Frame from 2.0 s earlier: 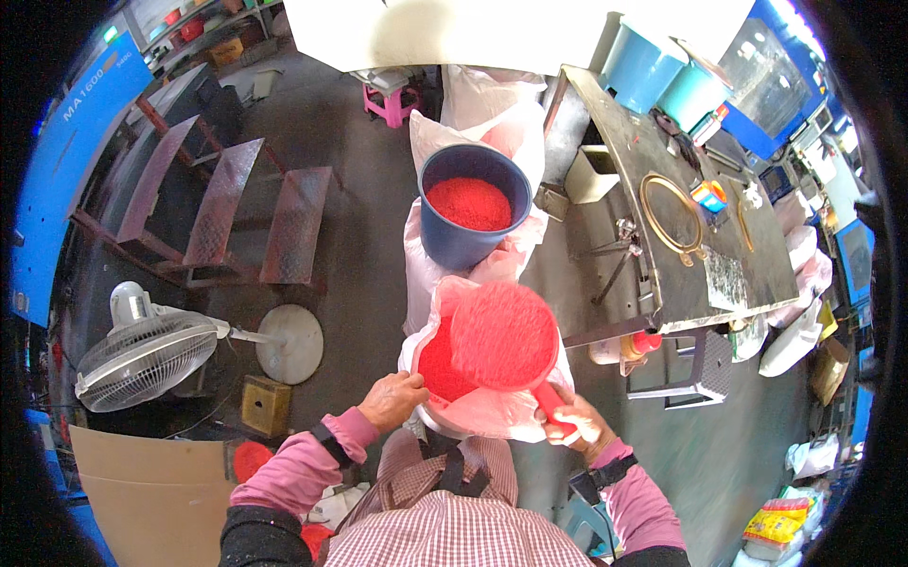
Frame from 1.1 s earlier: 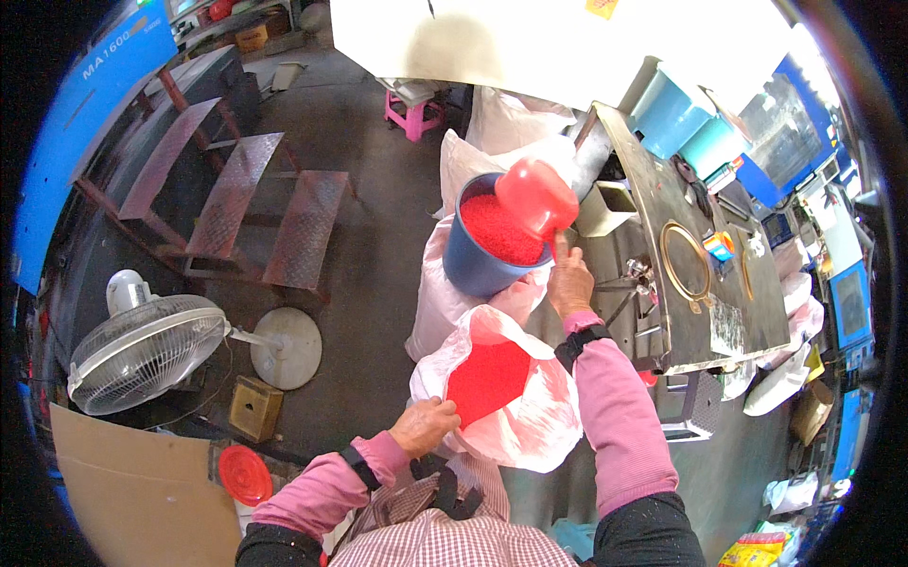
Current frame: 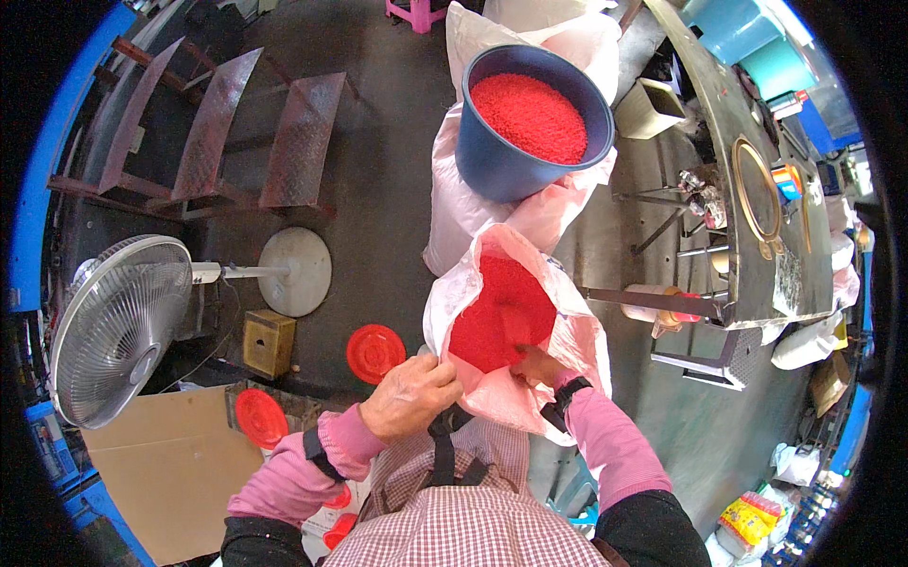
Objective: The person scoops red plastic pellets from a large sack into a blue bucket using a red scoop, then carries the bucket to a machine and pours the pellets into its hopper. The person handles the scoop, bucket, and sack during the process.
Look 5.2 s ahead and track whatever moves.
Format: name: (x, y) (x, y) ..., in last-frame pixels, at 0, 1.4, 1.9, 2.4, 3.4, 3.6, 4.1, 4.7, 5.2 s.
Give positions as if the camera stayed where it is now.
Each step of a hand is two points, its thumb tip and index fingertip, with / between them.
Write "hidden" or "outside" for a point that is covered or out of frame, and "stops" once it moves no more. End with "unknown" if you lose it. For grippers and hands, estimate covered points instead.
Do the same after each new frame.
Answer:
red plastic scoop: (508, 323) (529, 349) (618, 144) (575, 102) (500, 300) (487, 314) (484, 313) (545, 341) (613, 117)
left hand: (441, 397)/(455, 389) (436, 384)/(452, 378) (449, 377)/(458, 376) (455, 381)/(460, 377) (450, 397)/(463, 391) (447, 398)/(461, 392) (446, 387)/(459, 381) (437, 378)/(451, 374) (450, 376)/(458, 375)
right hand: (511, 376)/(505, 361) (577, 427)/(564, 387) (659, 251)/(646, 216) (593, 181)/(603, 137) (488, 339)/(502, 314) (475, 358)/(476, 331) (514, 377)/(513, 348) (587, 428)/(575, 384) (649, 212)/(642, 180)

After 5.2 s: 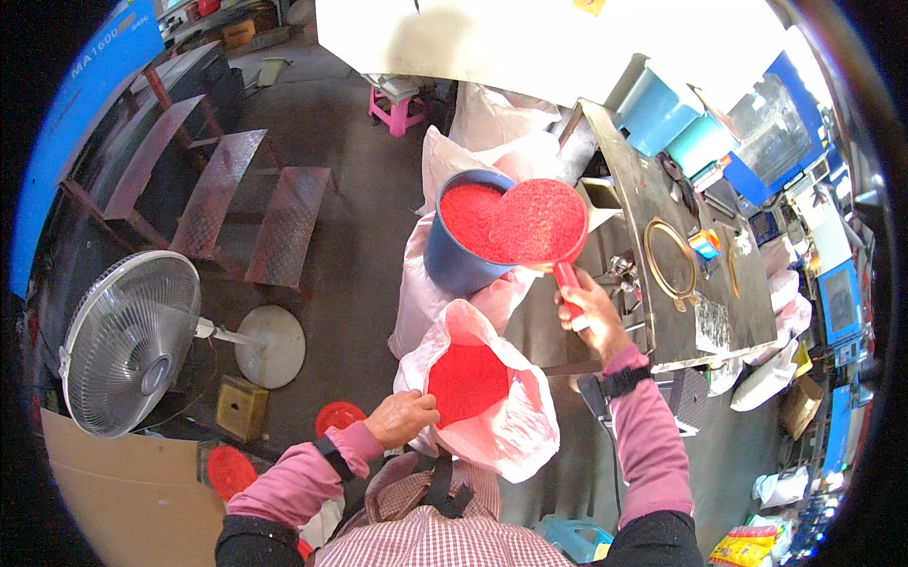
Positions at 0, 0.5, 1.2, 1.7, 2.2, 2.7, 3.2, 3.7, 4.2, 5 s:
red plastic scoop: (541, 225) (538, 203) (530, 177) (545, 184) (520, 210) (550, 261) (455, 401) (436, 380) hidden hidden
blue plastic bucket: (472, 231) (472, 231) (472, 231) (472, 231) (467, 228) (465, 229) (463, 228) (468, 238) (466, 248) (460, 290)
white sack of red pellets: (477, 388) (475, 388) (476, 389) (471, 386) (445, 394) stops
left hand: (422, 422)/(428, 422) (424, 424)/(430, 422) (428, 420)/(438, 419) (419, 417)/(441, 406) (430, 221)/(402, 214) (438, 226)/(421, 208) (432, 228)/(414, 213) (418, 219)/(407, 209) (414, 208)/(416, 199) (409, 222)/(403, 221)
right hand: (564, 290)/(561, 269) (542, 260)/(555, 231) (540, 243)/(552, 205) (549, 254)/(565, 218) (532, 283)/(544, 241) (544, 342)/(563, 308) (485, 446)/(492, 422) (515, 258)/(509, 264) (507, 247)/(501, 257) (498, 276)/(504, 280)

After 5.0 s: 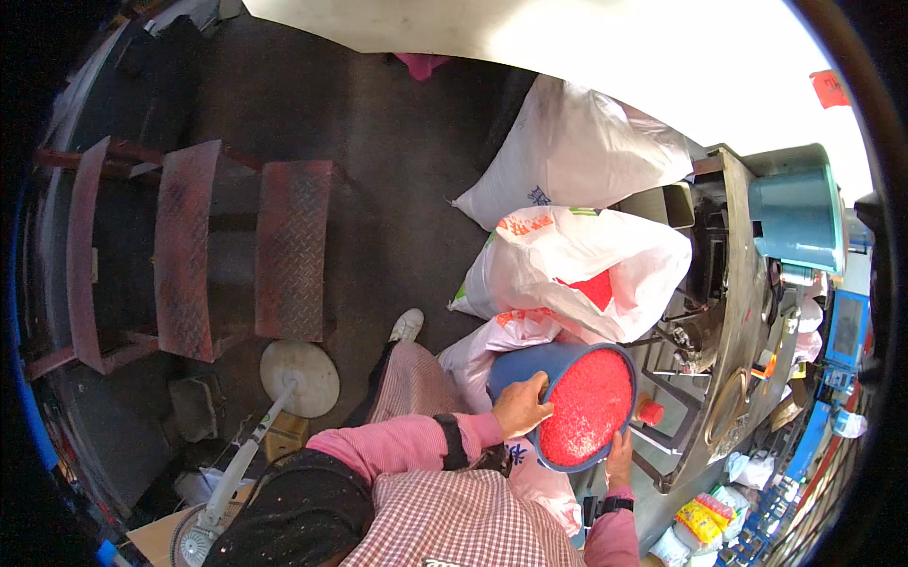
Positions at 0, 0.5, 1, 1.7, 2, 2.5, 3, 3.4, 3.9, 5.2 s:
blue plastic bucket: (567, 404) (558, 406) (499, 315) (203, 196) (178, 191) (129, 206) (111, 211) hidden hidden hidden
left hand: (551, 405)/(539, 392) (512, 405)/(509, 392) (387, 343)/(381, 327) (141, 287)/(143, 277) (136, 297)/(133, 294) (107, 311)/(106, 304) (104, 317)/(104, 316) unknown
right hand: (617, 431)/(617, 421) (603, 446)/(605, 430) (586, 351)/(581, 327) (244, 90)/(247, 89) (219, 75)/(215, 80) (175, 77)/(175, 83) (147, 80)/(144, 89) unknown

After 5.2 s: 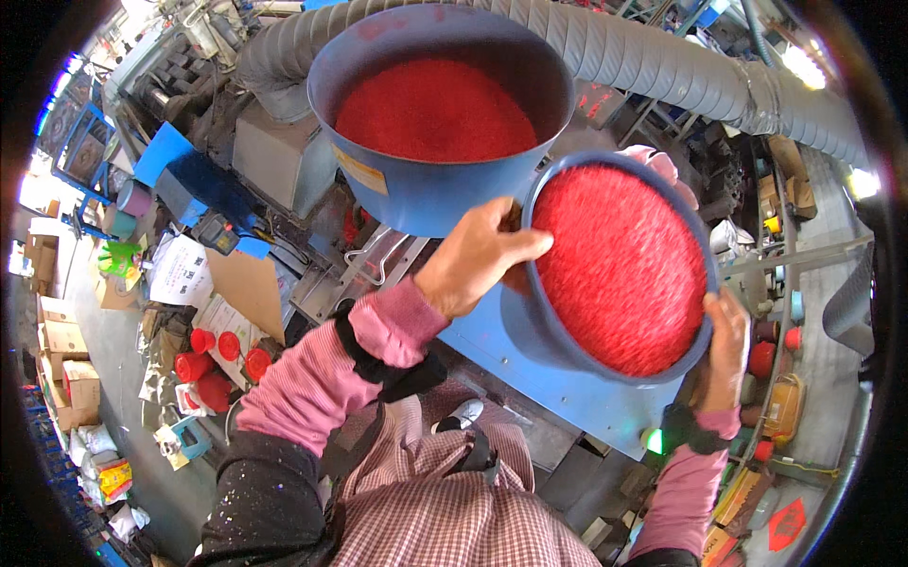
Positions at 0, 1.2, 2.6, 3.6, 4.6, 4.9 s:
blue plastic bucket: (610, 269) (597, 96) (527, 69) (523, 65) (518, 65) (514, 66)
thin dark stick: hidden hidden (621, 94) (635, 76) (619, 85) (620, 85)
left hand: (544, 234)/(541, 226) (476, 62)/(459, 57) (407, 41)/(418, 49) (412, 36)/(419, 41) (406, 38)/(412, 43) (401, 40)/(409, 45)
right hand: (706, 295)/(699, 278) outside (652, 162)/(654, 145) (637, 81)/(642, 80) (629, 97)/(628, 90) (628, 109)/(632, 95)

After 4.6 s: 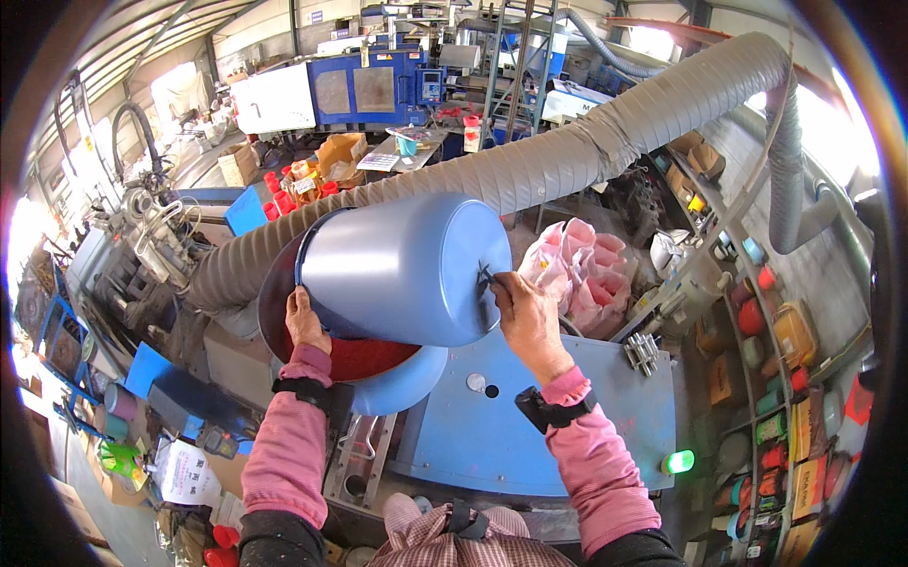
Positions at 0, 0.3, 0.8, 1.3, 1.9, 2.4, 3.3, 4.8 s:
blue plastic bucket: (403, 269) (400, 272) (402, 273) (401, 273) (405, 277) (381, 279) (363, 262) (368, 259)
thin dark stick: (490, 279) (488, 287) (496, 273) (505, 274) (506, 286) (523, 297) (556, 370) (560, 407)
left hand: (297, 286)/(306, 286) (294, 291)/(303, 289) (295, 291)/(305, 287) (294, 289)/(303, 286) (292, 282)/(306, 283) (272, 290)/(285, 286) (259, 309)/(278, 302) (279, 287)/(290, 290)
right hand: (502, 287)/(499, 279) (504, 309)/(503, 291) (515, 274)/(514, 267) (528, 277)/(522, 276) (520, 276)/(508, 270) (529, 300)/(519, 291) (553, 374)/(540, 365) (558, 406)/(548, 402)

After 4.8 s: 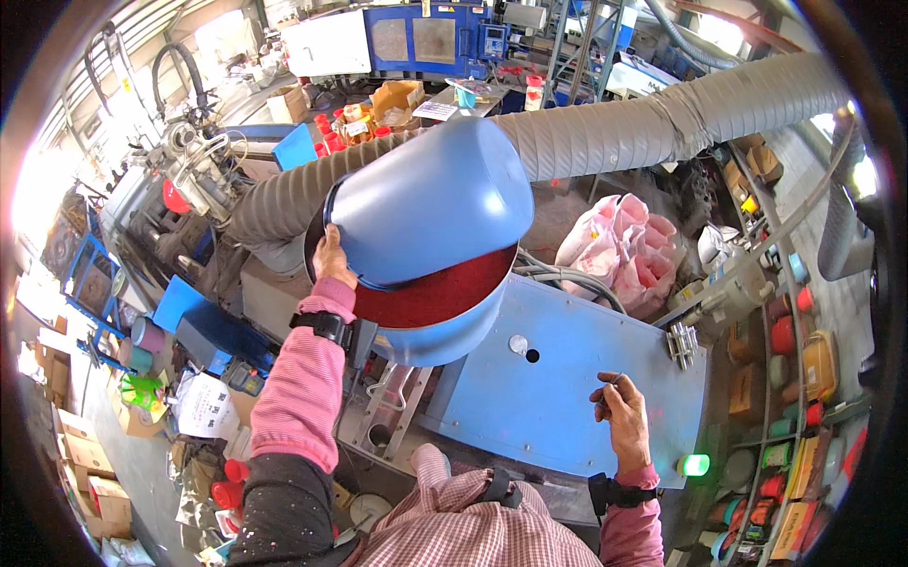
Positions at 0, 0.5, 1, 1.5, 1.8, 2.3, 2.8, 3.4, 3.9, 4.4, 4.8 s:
blue plastic bucket: (428, 203) (400, 231) (424, 220) (429, 141) (402, 75) (342, 55) (418, 102) (457, 184) (420, 203) (383, 87) (355, 82)
thin dark stick: (609, 386) (621, 391) (616, 390) (630, 399) (630, 399) (626, 401) (628, 398) (627, 403) (611, 393) (608, 399) (614, 403)
left hand: (330, 224)/(341, 228) (318, 206)/(320, 219) (373, 196)/(371, 182) (363, 88)/(361, 59) outside outside (353, 17)/outside (398, 251)/(411, 241) (365, 256)/(366, 237) (309, 33)/(304, 15) (257, 31)/(256, 23)
right hand: (608, 385)/(597, 378) (618, 390)/(608, 383) (610, 390)/(599, 383) (626, 402)/(615, 395) (628, 403)/(616, 396) (625, 404)/(613, 396) (625, 401)/(616, 393) (623, 404)/(613, 398) (608, 395)/(598, 391) (604, 402)/(593, 395) (608, 407)/(598, 400)

